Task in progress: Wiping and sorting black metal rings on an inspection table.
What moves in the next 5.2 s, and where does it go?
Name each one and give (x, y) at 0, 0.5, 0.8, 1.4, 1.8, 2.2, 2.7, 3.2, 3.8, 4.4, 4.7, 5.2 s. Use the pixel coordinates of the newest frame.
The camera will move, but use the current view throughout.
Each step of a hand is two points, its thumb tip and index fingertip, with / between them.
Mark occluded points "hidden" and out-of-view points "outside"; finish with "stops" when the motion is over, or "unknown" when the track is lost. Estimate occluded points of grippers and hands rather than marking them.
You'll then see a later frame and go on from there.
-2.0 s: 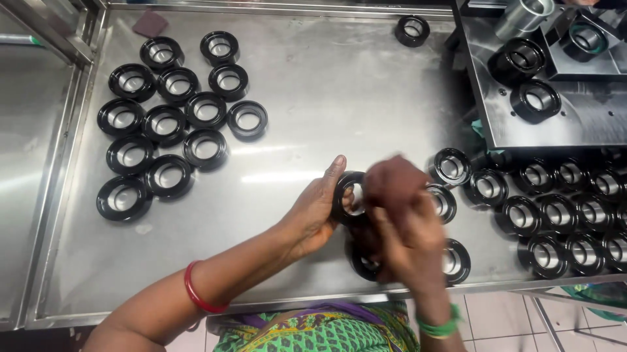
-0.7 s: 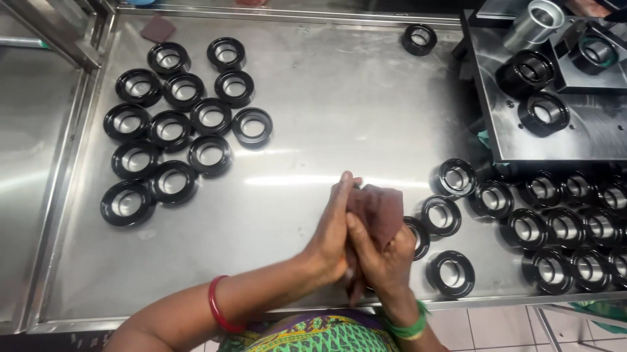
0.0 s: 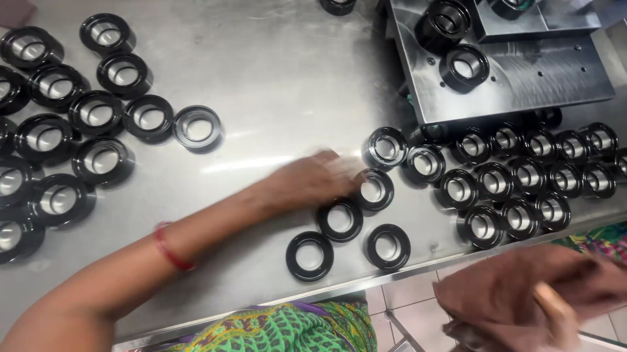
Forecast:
maroon wiping cloth: (519, 288) (368, 202) (307, 217) (302, 254) (331, 216) (287, 235) (436, 272) (363, 242) (512, 312) (341, 210) (297, 236) (286, 270)
black metal ring: (372, 190) (307, 189) (261, 192) (284, 215) (302, 200) (258, 200) (195, 183) (145, 168) stops
black metal ring: (340, 219) (340, 219) (340, 219) (340, 219) (340, 219) (340, 219) (340, 219) hidden hidden (305, 192) (267, 201) (285, 221)
left hand: (338, 182)/(361, 176) (303, 155)/(301, 186) (246, 158)/(263, 185) (271, 167)/(292, 181) (277, 166)/(306, 177) (243, 163)/(288, 169) (236, 202)/(218, 183) (333, 203)/(319, 211) (381, 259)/(376, 230) (315, 189)/(297, 196) (254, 170)/(265, 193) (274, 171)/(300, 187)
right hand: (504, 312)/(523, 289) (351, 210)/(360, 189) (289, 225)/(292, 202) (333, 178)/(302, 186) (331, 197)/(323, 189) (280, 251)/(276, 234) (333, 222)/(320, 194) (421, 228)/(406, 219) (474, 293)/(518, 286) (341, 223)/(339, 207) (295, 242)/(282, 220) (329, 193)/(300, 207)

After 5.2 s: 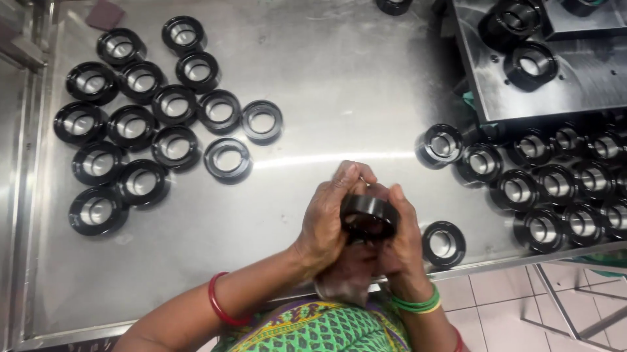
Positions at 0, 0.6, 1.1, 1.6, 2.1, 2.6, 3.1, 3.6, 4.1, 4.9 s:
maroon wiping cloth: (353, 264) (386, 219) (512, 258) (394, 229) (420, 255) (390, 241) (366, 222) (425, 244) (420, 241) (358, 251)
black metal ring: (368, 216) (391, 185) (265, 159) stops
black metal ring: (383, 262) (383, 262) (383, 262) (349, 213) (393, 209) (378, 224) (317, 222) (306, 216) (250, 197) (250, 197)
black metal ring: (442, 244) (442, 244) (442, 244) (442, 244) (442, 244) (442, 244) (442, 244) (416, 236) (395, 229) (328, 212)
left hand: (347, 167)/(370, 184) (358, 155)/(388, 157) (312, 190)/(315, 170) (362, 205)/(353, 219) (374, 194)/(368, 208) (344, 178)/(361, 200) (298, 173)/(350, 184) (303, 199)/(335, 196) (313, 223)/(315, 204) (312, 184)/(320, 219)
right hand: (398, 191)/(366, 204) (369, 230)/(388, 199) (519, 245)/(514, 228) (391, 248)/(387, 227) (429, 249)/(417, 226) (390, 207)/(382, 210) (360, 236)/(360, 221) (417, 231)/(420, 220) (416, 230)/(416, 207) (353, 258)/(349, 235)

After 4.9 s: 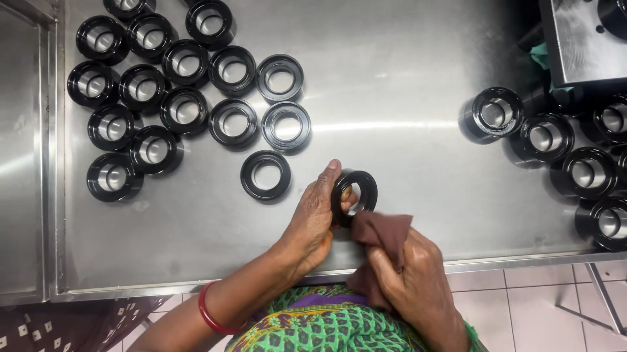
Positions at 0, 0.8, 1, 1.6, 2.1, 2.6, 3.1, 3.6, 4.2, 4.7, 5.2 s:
maroon wiping cloth: (382, 240) (371, 263) (378, 263) (477, 243) (618, 248) outside outside (548, 180) (417, 240) (497, 243) (513, 278)
black metal ring: (354, 198) (368, 228) (388, 218) (361, 128) (288, 75) stops
black metal ring: (545, 138) (545, 138) (545, 138) (545, 138) (545, 138) (530, 140) (487, 139) (410, 147) hidden hidden hidden
black metal ring: (495, 112) (495, 112) (495, 112) (495, 112) (495, 112) (495, 112) (495, 112) (429, 103) (374, 143) stops
black metal ring: (586, 173) (586, 173) (586, 173) (586, 173) (586, 173) (586, 173) (537, 189) (456, 196) (433, 207) (405, 220) (405, 220)
black metal ring: hidden hidden hidden hidden hidden hidden hidden (485, 92) (428, 121) stops
black metal ring: (609, 223) (609, 223) (609, 223) (609, 223) (609, 223) (609, 223) (576, 232) (491, 238) (444, 237) stops
black metal ring: (609, 122) (609, 122) (609, 122) (609, 122) (609, 122) (609, 122) (621, 131) (527, 132) (478, 143) stops
black metal ring: outside outside outside outside outside outside (595, 178) (506, 181) hidden hidden hidden
black metal ring: outside outside outside outside outside outside outside (580, 122) (528, 123) stops
black metal ring: hidden hidden hidden hidden hidden hidden hidden (626, 157) (572, 159) stops
black metal ring: hidden hidden hidden hidden hidden hidden outside (609, 216) (588, 211) (565, 205) (565, 205)
left hand: (335, 163)/(342, 202) (368, 192)/(378, 198) (370, 174)/(386, 190) (377, 150)/(365, 119) (294, 118)/(277, 101) (545, 198)/(563, 164) (597, 170)/(596, 138) (502, 174)/(508, 132) (473, 239)/(474, 180) (498, 244)/(455, 181) outside
right hand: (376, 246)/(373, 221) (387, 186)/(383, 214) (423, 191)/(393, 212) (487, 209)/(498, 207) outside outside outside (545, 150)/(580, 140) (594, 199)/(540, 171) outside outside

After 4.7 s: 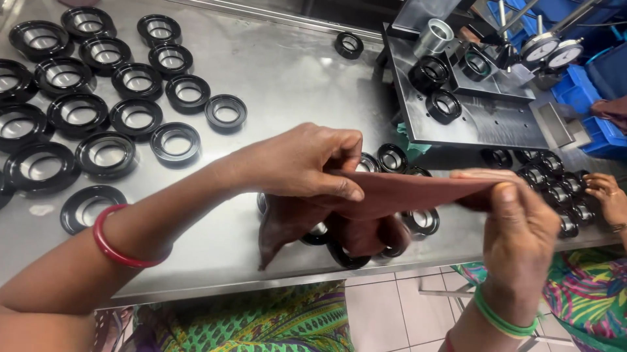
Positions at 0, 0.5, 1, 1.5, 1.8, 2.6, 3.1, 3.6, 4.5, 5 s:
maroon wiping cloth: (367, 205) (378, 224) (410, 251) (380, 261) (360, 258) (306, 257) (296, 268) (278, 251) (355, 246) (286, 241)
black metal ring: hidden hidden (271, 199) (272, 196) (279, 196) (255, 202) (296, 202) (276, 169) (100, 145) (100, 145)
black metal ring: (287, 151) (287, 151) (287, 151) (287, 151) (287, 151) (287, 151) (287, 151) (287, 151) (287, 151) (265, 190)
left hand: (365, 197)/(340, 170) (454, 190)/(434, 186) (369, 241)/(384, 230) (290, 232)/(267, 208) (298, 221)/(283, 207) (299, 254)/(272, 225) (313, 249)/(297, 213) (265, 177)/(291, 186) (273, 197)/(274, 162) (250, 172)/(258, 196)
right hand: (502, 185)/(474, 176) (430, 219)/(429, 187) (471, 240)/(458, 209) (413, 230)/(394, 214) (360, 232)/(360, 213) (321, 200)/(314, 192) (319, 203)/(301, 218) (277, 256)/(286, 226) (356, 210)/(366, 194) (285, 216)/(286, 197)

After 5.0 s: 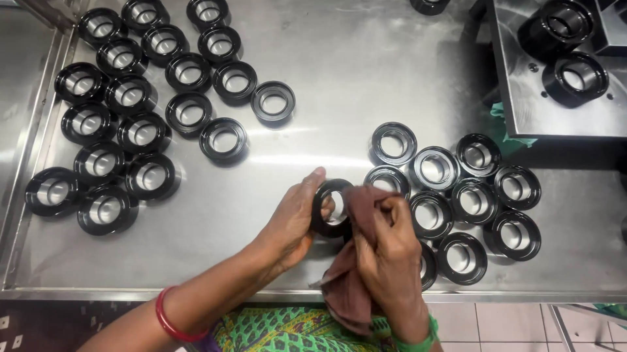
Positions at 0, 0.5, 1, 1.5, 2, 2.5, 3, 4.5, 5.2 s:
maroon wiping cloth: (357, 254) (355, 289) (345, 280) (325, 274) (456, 273) (352, 262) (345, 287) (483, 305) (339, 260)
black metal ring: (334, 207) (346, 250) (335, 226) (322, 221) (204, 150) stops
black metal ring: (382, 234) (382, 234) (382, 234) (382, 234) (382, 234) (332, 222) (332, 252) (256, 141) (251, 131)
black metal ring: (387, 183) (387, 183) (387, 183) (387, 183) (387, 183) (387, 183) (387, 183) (387, 183) (325, 209)
left hand: (321, 171)/(328, 198) (356, 220)/(362, 229) (318, 179)/(344, 196) (307, 181)/(349, 187) (340, 249)/(348, 211) (319, 183)/(331, 216) (344, 219)/(350, 223) (310, 164)/(309, 139) (310, 175)/(324, 206)
right hand: (357, 224)/(359, 203) (363, 215)/(347, 214) (393, 202)/(352, 201) (339, 276)/(328, 245) (473, 257)/(489, 226) (361, 259)/(358, 228) (362, 221)/(355, 213) (507, 296)/(522, 267) (343, 260)/(337, 232)

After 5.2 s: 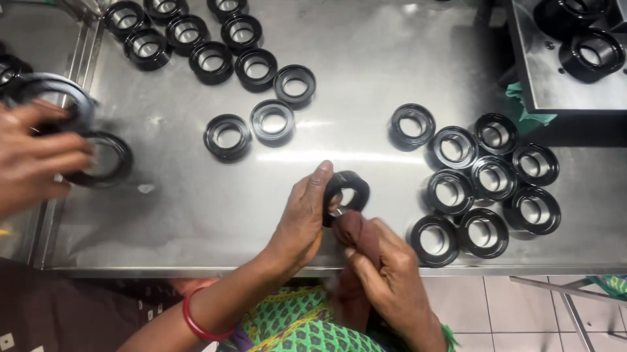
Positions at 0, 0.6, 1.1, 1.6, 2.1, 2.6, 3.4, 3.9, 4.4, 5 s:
maroon wiping cloth: (355, 249) (349, 275) (376, 217) (409, 269) (450, 271) (357, 242) (364, 236) (343, 309) (555, 315) (393, 242)
black metal ring: (345, 197) (357, 231) (349, 205) (342, 168) (283, 129) (283, 129) (283, 129) hidden hidden hidden
black metal ring: (411, 125) (411, 125) (411, 125) (411, 125) (396, 146) (355, 185) (351, 214) (368, 241) (271, 129) (271, 129)
black metal ring: (435, 240) (435, 240) (435, 240) (435, 240) (435, 240) (435, 240) (435, 240) (435, 240) (435, 240) (366, 224)
left hand: (325, 166)/(338, 196) (340, 186)/(360, 210) (328, 175)/(367, 182) (353, 180)/(346, 159) (398, 171)/(388, 150) (330, 154)/(345, 187) (324, 187)/(354, 181) (370, 251)/(381, 200) (361, 230)/(372, 215) (350, 189)/(359, 221)
right hand: (359, 250)/(352, 223) (394, 200)/(370, 215) (348, 225)/(374, 198) (442, 261)/(437, 230) (484, 257)/(493, 227) (368, 244)/(369, 213) (337, 240)/(363, 216) (380, 237)/(356, 240) outside/(619, 281) (376, 248)/(383, 228)

